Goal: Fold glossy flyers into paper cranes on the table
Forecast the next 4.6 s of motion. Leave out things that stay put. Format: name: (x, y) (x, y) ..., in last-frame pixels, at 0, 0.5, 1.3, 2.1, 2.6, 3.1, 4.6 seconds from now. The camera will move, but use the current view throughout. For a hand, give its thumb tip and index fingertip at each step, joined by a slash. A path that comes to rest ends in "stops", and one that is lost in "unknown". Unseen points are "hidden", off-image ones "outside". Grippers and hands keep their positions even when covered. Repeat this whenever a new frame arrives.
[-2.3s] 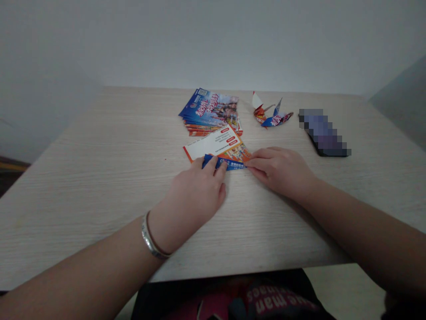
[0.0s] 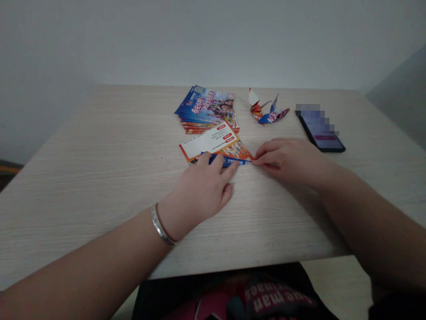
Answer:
right hand: (260, 163)/(253, 166) (268, 164)/(261, 168) (259, 166)/(252, 169) (257, 170)/(253, 171) (256, 171)/(251, 172) (252, 169)/(250, 171) (262, 157)/(259, 157)

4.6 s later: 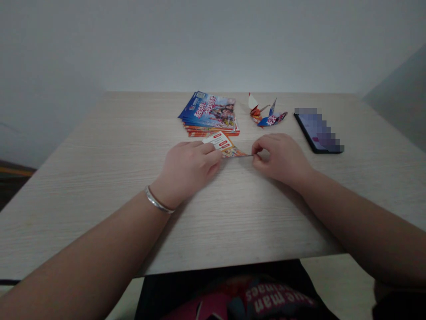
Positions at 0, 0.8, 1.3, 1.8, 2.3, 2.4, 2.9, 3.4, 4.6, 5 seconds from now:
partly folded glossy flyer: (216, 148) (202, 144) (221, 146) (232, 147) (229, 153) (229, 158) (231, 163) (233, 163) (242, 158) (249, 156)
left hand: (219, 160)/(212, 163) (230, 163)/(228, 162) (214, 155)/(213, 158) (190, 150)/(190, 153) (219, 165)/(219, 153) (217, 165)/(217, 156) (222, 166)/(217, 160) (224, 170)/(224, 157) (225, 177)/(229, 170) (223, 168)/(220, 168)
right hand: (257, 156)/(255, 156) (237, 162)/(238, 164) (257, 158)/(257, 161) (267, 161)/(268, 161) (259, 159)/(243, 152) (261, 156)/(244, 149) (251, 169)/(246, 171) (252, 177)/(248, 174) unknown

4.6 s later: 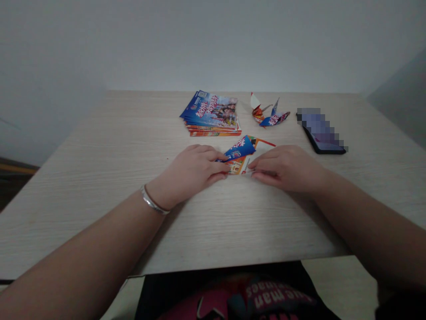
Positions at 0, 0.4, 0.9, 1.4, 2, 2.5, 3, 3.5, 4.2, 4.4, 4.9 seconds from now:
partly folded glossy flyer: (244, 157) (251, 156) (254, 157) (254, 155) (252, 156) (252, 155) (252, 155) (248, 156) stops
left hand: (227, 176)/(230, 170) (224, 168)/(222, 168) (232, 190)/(242, 168) (235, 193)/(242, 168) (233, 185)/(239, 169) (233, 185)/(239, 168) (234, 185)/(240, 168) (234, 186)/(240, 167) (229, 194)/(237, 168) (230, 193)/(237, 169) (229, 188)/(230, 172)

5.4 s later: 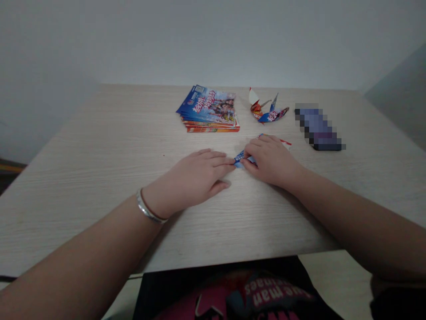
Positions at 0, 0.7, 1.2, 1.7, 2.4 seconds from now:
partly folded glossy flyer: (245, 156) (244, 140) stops
right hand: (243, 160)/(247, 160) (250, 144)/(250, 126) (252, 141)/(254, 134) (252, 139)/(255, 138) (238, 152)/(253, 142)

